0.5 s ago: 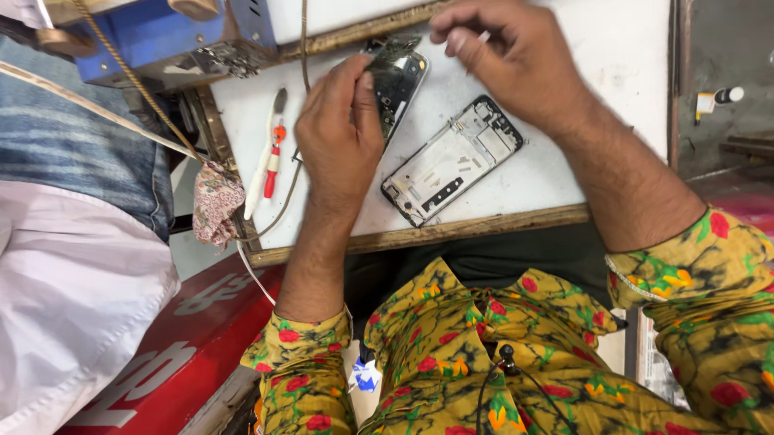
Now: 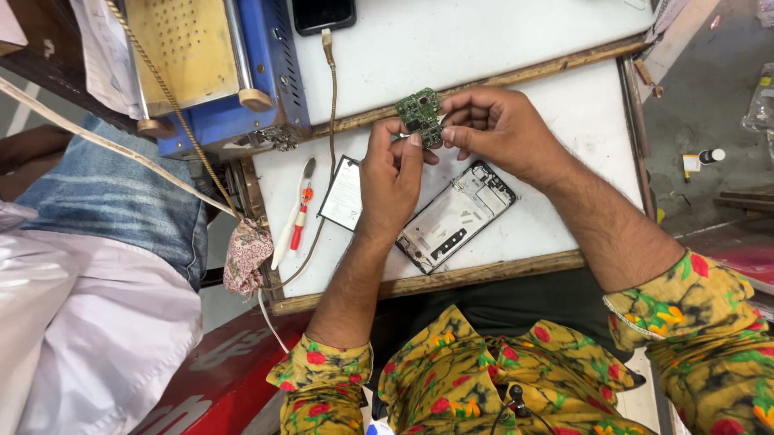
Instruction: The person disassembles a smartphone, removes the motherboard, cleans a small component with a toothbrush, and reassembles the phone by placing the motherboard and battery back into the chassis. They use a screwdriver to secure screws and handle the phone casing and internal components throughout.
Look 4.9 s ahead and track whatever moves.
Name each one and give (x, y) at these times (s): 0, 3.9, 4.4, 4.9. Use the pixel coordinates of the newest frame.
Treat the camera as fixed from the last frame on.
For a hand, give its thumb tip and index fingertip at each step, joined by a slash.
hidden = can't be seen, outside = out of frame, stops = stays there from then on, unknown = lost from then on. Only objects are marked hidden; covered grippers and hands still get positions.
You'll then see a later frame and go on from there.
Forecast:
green motherboard: (421, 115) (474, 191) (479, 193) (469, 187)
left hand: (417, 136)/(415, 131) (488, 253)/(488, 205) (478, 244)/(466, 204) (460, 245)/(437, 203)

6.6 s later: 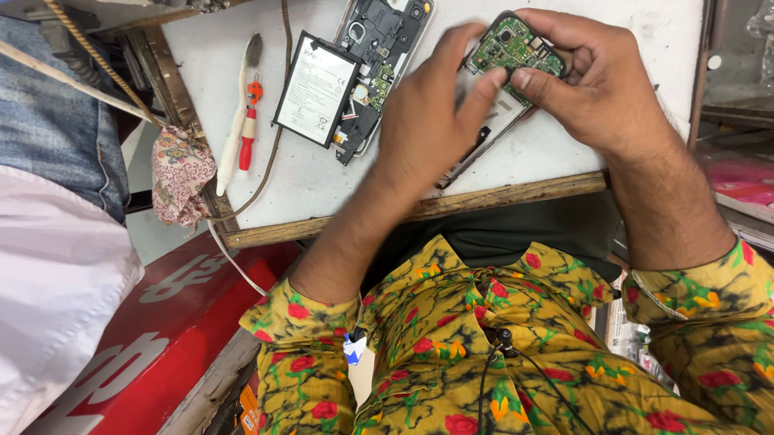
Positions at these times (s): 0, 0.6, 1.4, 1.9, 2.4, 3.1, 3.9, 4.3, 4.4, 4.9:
green motherboard: (518, 53) (504, 99) (501, 109) stops
silver phone frame with black rim: (489, 101) (471, 121) (460, 140) stops
black plastic speaker module: (353, 144) (353, 144) (357, 149) (357, 144) (330, 159) (345, 187) hidden hidden hidden hidden
left hand: (505, 82)/(483, 28) (486, 167)/(497, 108) (356, 177)/(337, 157) (344, 170)/(337, 159) (324, 180)/(319, 177) (354, 206)/(346, 193) (363, 189)/(355, 180) (387, 135)/(373, 118) (387, 122)/(372, 102) (383, 121)/(372, 114)
right hand: (518, 78)/(513, 21) (543, 41)/(535, 21) (549, 74)/(530, 70) (546, 76)/(527, 74) (561, 94)/(544, 85) (533, 156)/(521, 139) (470, 204)/(464, 198) (493, 259)/(466, 245) (489, 255)/(458, 238) (475, 229)/(448, 210)

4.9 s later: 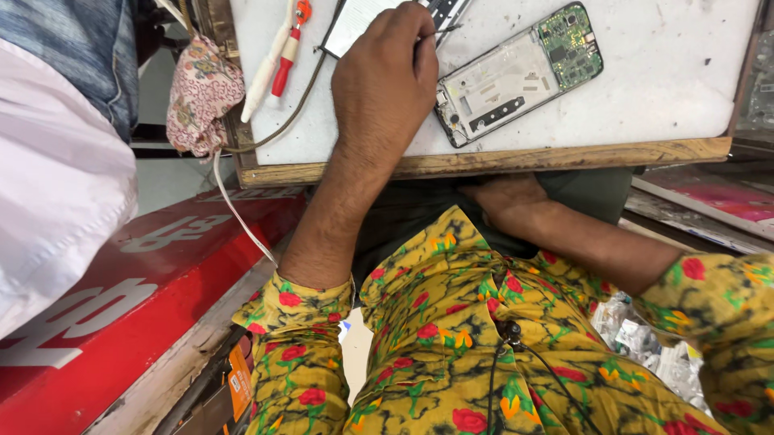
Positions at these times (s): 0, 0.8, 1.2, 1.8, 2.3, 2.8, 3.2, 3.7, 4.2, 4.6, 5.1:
small green charging board: (457, 15) (477, 19) (460, 59) (504, 124) (561, 66) (564, 52) (576, 47) (582, 52) (569, 49) (557, 64) (553, 69)
white toothbrush: (269, 54) (269, 54) (269, 54) (269, 54) (269, 54) (271, 6) outside (531, 69) (522, 76) (493, 81) (491, 84)
left hand: (433, 40)/(424, 28) (455, 53)/(455, 25) (435, 81)/(436, 60) (476, 133)/(481, 113) (495, 15)/outside (278, 38)/(251, 6) (297, 50)/(282, 35) (488, 115)/(499, 71) (495, 110)/(504, 67) (461, 99)/(460, 70) (469, 95)/(468, 73)
right hand: (485, 201)/(460, 179) (462, 203)/(447, 184) (465, 207)/(441, 180) (524, 134)/(526, 118) (595, 59)/(578, 58) (564, 68)/(569, 32) (567, 73)/(570, 44) (564, 71)/(569, 46) (561, 72)/(570, 46) (552, 88)/(547, 66) (553, 80)/(539, 71)

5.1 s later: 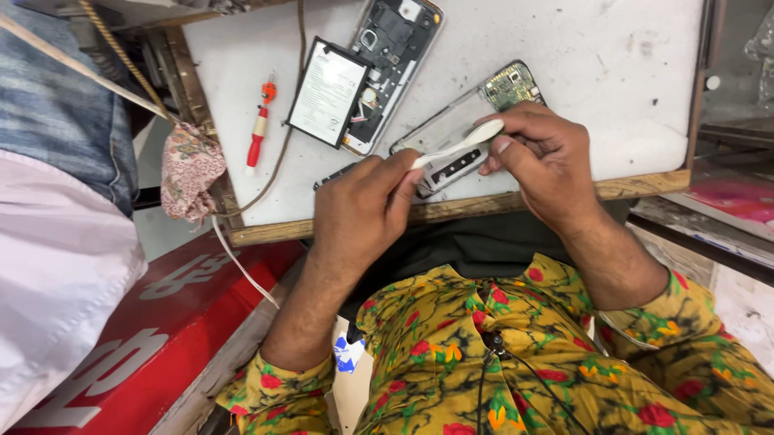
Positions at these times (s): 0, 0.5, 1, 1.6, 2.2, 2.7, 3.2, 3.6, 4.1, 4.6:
small green charging board: (495, 137) (499, 127) (499, 125) (498, 130) (521, 115) (505, 139) (520, 116) (515, 121) (508, 135) (482, 146)
white toothbrush: (444, 151) (450, 145) (443, 144) (448, 153) (444, 138) (467, 153) (433, 145) (254, 104) (232, 135) (232, 135)
left hand: (421, 169)/(418, 151) (422, 169)/(418, 151) (420, 172)/(414, 153) (431, 173)/(426, 156) (428, 166)/(423, 147) (441, 175)/(434, 159) (412, 174)/(407, 154) (253, 143)/(236, 118) (432, 178)/(424, 150) (468, 148)/(465, 138)
right hand: (500, 142)/(486, 135) (497, 137)/(485, 130) (501, 132)/(488, 124) (500, 140)/(487, 129) (519, 125)/(505, 116) (517, 131)/(500, 118) (525, 130)/(508, 117) (521, 135)/(510, 115) (506, 149)/(513, 126) (503, 153)/(497, 139)

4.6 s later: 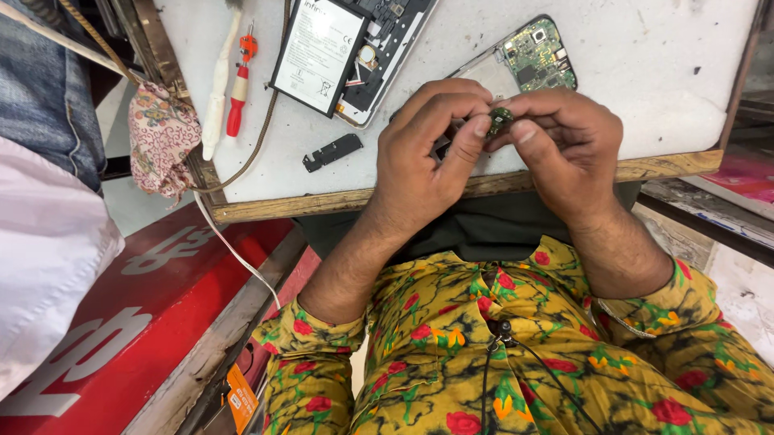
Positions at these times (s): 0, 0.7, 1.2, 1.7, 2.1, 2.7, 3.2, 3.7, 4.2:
small green charging board: (498, 120) (496, 131) (493, 133) (490, 124) (487, 125) (397, 165) (407, 161) stops
left hand: (484, 122)/(481, 109) (482, 139)/(472, 121) (481, 147)/(472, 126) (470, 135)/(465, 117) (457, 136)/(457, 107) (383, 168)/(385, 154) (393, 163)/(398, 147) (398, 161)/(403, 146) (401, 159)/(405, 145)
right hand: (520, 128)/(514, 111) (508, 129)/(507, 119) (503, 124)/(500, 116) (508, 121)/(507, 119) (515, 116)/(510, 111) (448, 162)/(442, 155) (462, 152)/(449, 149) (443, 171)/(438, 154) (440, 180)/(445, 154)

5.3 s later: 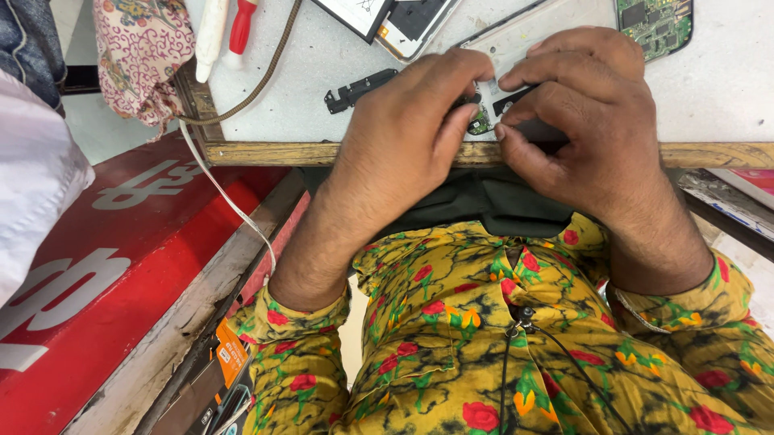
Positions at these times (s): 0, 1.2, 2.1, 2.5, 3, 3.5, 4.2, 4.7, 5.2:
black plastic speaker module: (360, 91) (360, 91) (360, 91) (360, 91) (360, 91) (360, 91) (369, 86) (391, 83) (359, 86)
small green charging board: (478, 120) (479, 116) (473, 100) (483, 112) (470, 111) (472, 108) (469, 99) (469, 99) (475, 105)
left hand: (471, 110)/(474, 74) (470, 128)/(473, 84) (461, 123)/(453, 98) (478, 116)/(459, 94) (432, 148)/(460, 97) (437, 145)/(462, 93) (370, 110)/(352, 66) (403, 102)/(389, 60) (466, 112)/(466, 85)
right hand: (509, 130)/(523, 129) (511, 134)/(500, 118) (515, 137)/(500, 123) (528, 129)/(507, 120) (512, 140)/(495, 127) (563, 113)/(532, 119) (590, 99)/(571, 118) (552, 123)/(529, 119) (517, 142)/(498, 121)

